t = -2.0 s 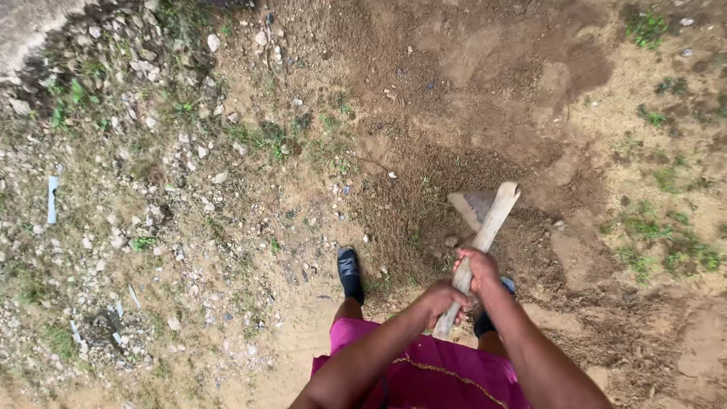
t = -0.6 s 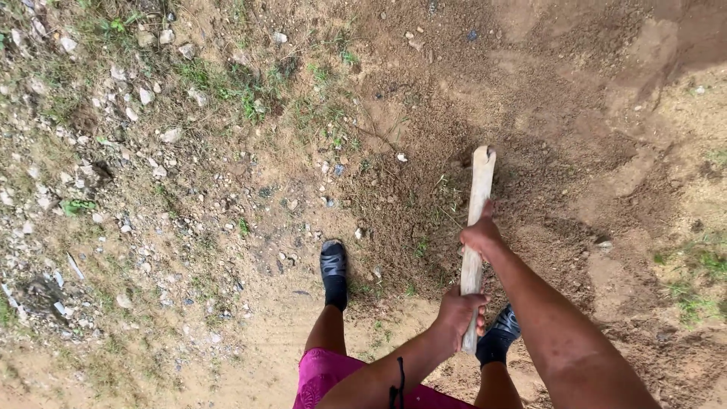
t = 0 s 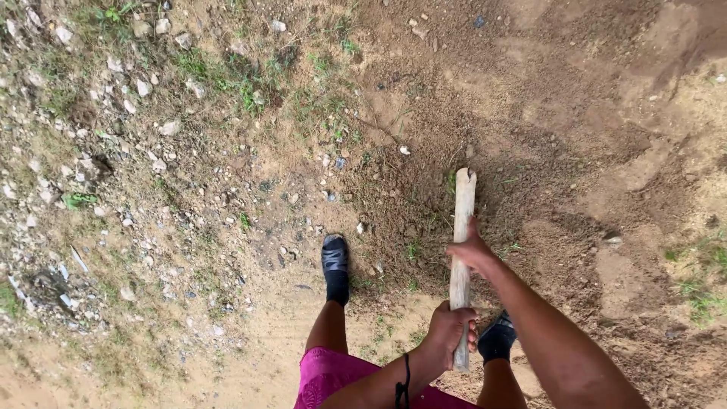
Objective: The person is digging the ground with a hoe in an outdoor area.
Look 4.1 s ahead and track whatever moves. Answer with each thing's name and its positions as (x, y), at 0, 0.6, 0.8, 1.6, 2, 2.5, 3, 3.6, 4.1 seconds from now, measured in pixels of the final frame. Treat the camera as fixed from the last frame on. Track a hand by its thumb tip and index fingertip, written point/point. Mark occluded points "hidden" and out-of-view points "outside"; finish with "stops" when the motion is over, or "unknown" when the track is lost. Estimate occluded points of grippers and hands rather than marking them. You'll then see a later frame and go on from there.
wooden-handled hoe: (462, 252) (469, 236) (469, 239) (534, 283) (600, 217) (564, 201) (502, 231) (490, 231) (502, 260)
left hand: (477, 314)/(472, 308) (497, 307)/(488, 284) (490, 323)/(483, 308) (567, 389)/(560, 367) (619, 308)/(627, 287) (577, 255)/(576, 245) (509, 275)/(506, 275) (514, 275)/(505, 256) (519, 310)/(519, 297)
right hand: (455, 256)/(481, 215) (461, 258)/(452, 230) (464, 268)/(452, 237) (526, 282)/(521, 267) (595, 207)/(587, 197) (558, 191)/(554, 183) (496, 220)/(493, 212) (486, 232)/(477, 211) (496, 250)/(487, 237)

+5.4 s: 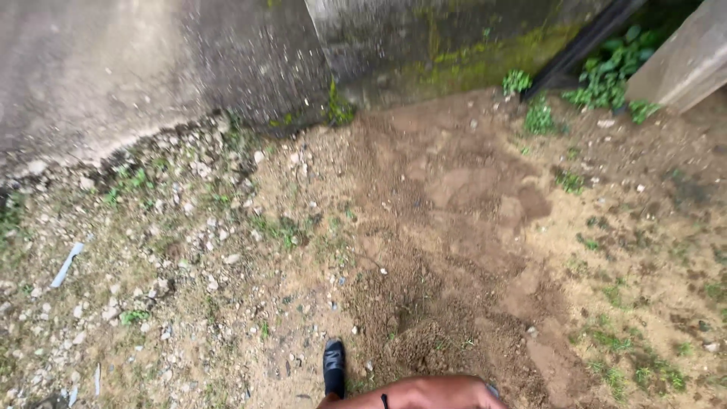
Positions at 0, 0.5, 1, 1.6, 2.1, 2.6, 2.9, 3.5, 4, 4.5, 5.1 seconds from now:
wooden-handled hoe: hidden (502, 404) outside outside outside outside outside outside outside outside outside

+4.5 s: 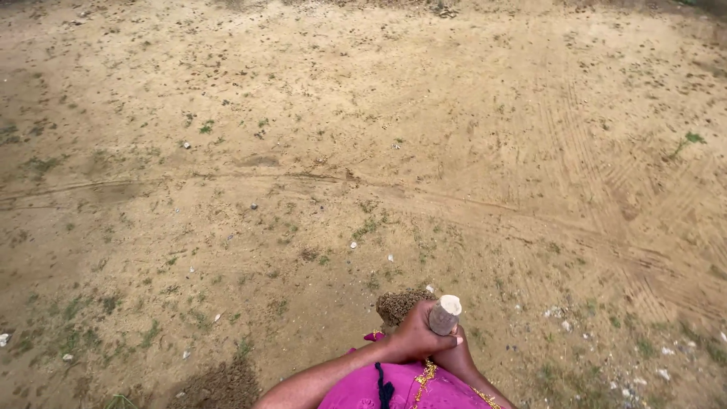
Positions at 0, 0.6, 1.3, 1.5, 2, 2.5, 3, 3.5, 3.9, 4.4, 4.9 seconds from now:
wooden-handled hoe: (440, 323) (460, 260) (427, 174) (423, 157) (435, 109) (436, 82) (422, 47) (426, 24) (436, 7) outside outside
left hand: (457, 340)/(454, 328) (479, 267)/(474, 258) (439, 168)/(436, 164) (436, 150)/(433, 146) (451, 97)/(446, 95) (450, 69)/(446, 67) (432, 35)/(429, 33) (436, 13)/(433, 12) outside outside outside
right hand: (426, 334)/(424, 319) (449, 276)/(448, 264) (419, 197)/(419, 187) (415, 178)/(417, 167) (427, 131)/(425, 121) (430, 106)/(428, 99) (416, 68)/(417, 60) (419, 41)/(418, 37) (431, 25)/(429, 20) (428, 3)/outside (437, 20)/(434, 30)

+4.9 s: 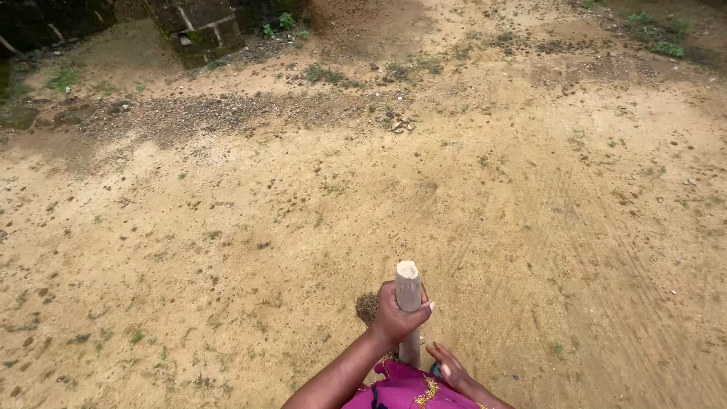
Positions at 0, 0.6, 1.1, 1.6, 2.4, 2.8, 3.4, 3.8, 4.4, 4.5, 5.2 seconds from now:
wooden-handled hoe: (408, 309) (445, 195) (440, 147) (434, 94) (465, 49) (464, 51) (450, 22) (453, 6) outside outside outside
left hand: (431, 303)/(423, 306) (466, 177)/(460, 172) (457, 109)/(452, 106) (447, 75)/(445, 72) (483, 27)/(477, 28) (478, 35)/(471, 38) (457, 11)/(454, 11) outside outside outside outside
right hand: (442, 363)/(430, 345) (462, 243)/(448, 268) (476, 209)/(456, 209) (420, 125)/(429, 114) (449, 85)/(455, 74) (453, 82)/(455, 74) (439, 43)/(442, 36) (443, 27)/(444, 20) (453, 12)/(455, 4) (452, 11)/(453, 5) outside

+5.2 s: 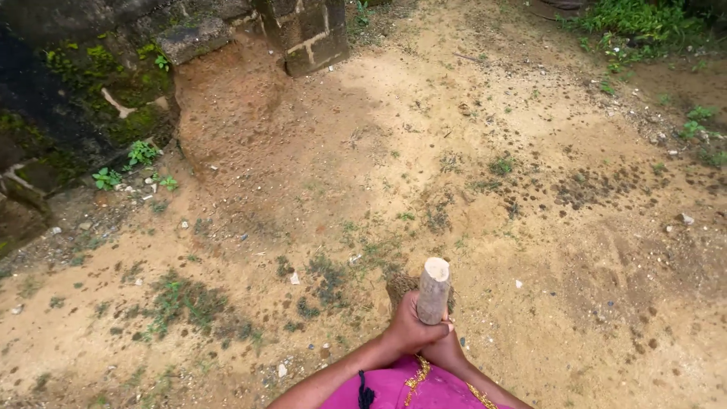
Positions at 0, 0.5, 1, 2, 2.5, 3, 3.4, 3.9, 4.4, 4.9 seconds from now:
wooden-handled hoe: (431, 306) (456, 229) (454, 173) (412, 85) (424, 59) (429, 39) (423, 18) outside outside outside
left hand: (446, 326)/(445, 320) (479, 233)/(476, 230) (471, 170)/(468, 168) (423, 75)/(420, 74) (436, 47)/(434, 46) (435, 27)/(435, 24) (428, 3)/(427, 3) outside outside outside
right hand: (412, 334)/(414, 310) (440, 256)/(441, 235) (440, 204)/(443, 188) (404, 113)/(403, 102) (417, 85)/(415, 75) (423, 65)/(423, 55) (416, 43)/(418, 36) (424, 22)/(424, 15) (442, 7)/outside (455, 2)/outside

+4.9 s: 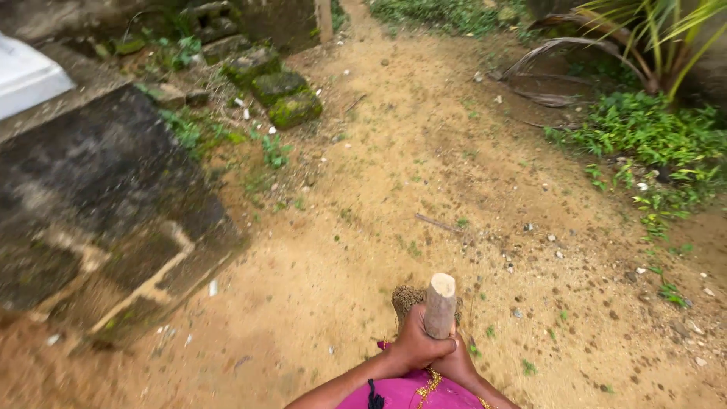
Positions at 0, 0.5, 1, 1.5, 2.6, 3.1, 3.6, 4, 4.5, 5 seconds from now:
wooden-handled hoe: (437, 319) (430, 239) (435, 176) (445, 143) (406, 82) (407, 52) (413, 40) (406, 27) (394, 13) outside
left hand: (453, 341)/(451, 333) (442, 244)/(441, 240) (451, 172)/(450, 168) (462, 135)/(460, 132) (416, 68)/(416, 66) (418, 37)/(417, 36) (424, 27)/(422, 26) (413, 14)/(412, 13) outside outside
right hand: (422, 345)/(423, 321) (418, 272)/(420, 254) (423, 202)/(424, 184) (436, 173)/(432, 157) (402, 107)/(400, 97) (403, 76)/(399, 68) (411, 65)/(406, 57) (402, 49)/(403, 40) (391, 35)/(390, 29) (390, 14)/(387, 7)

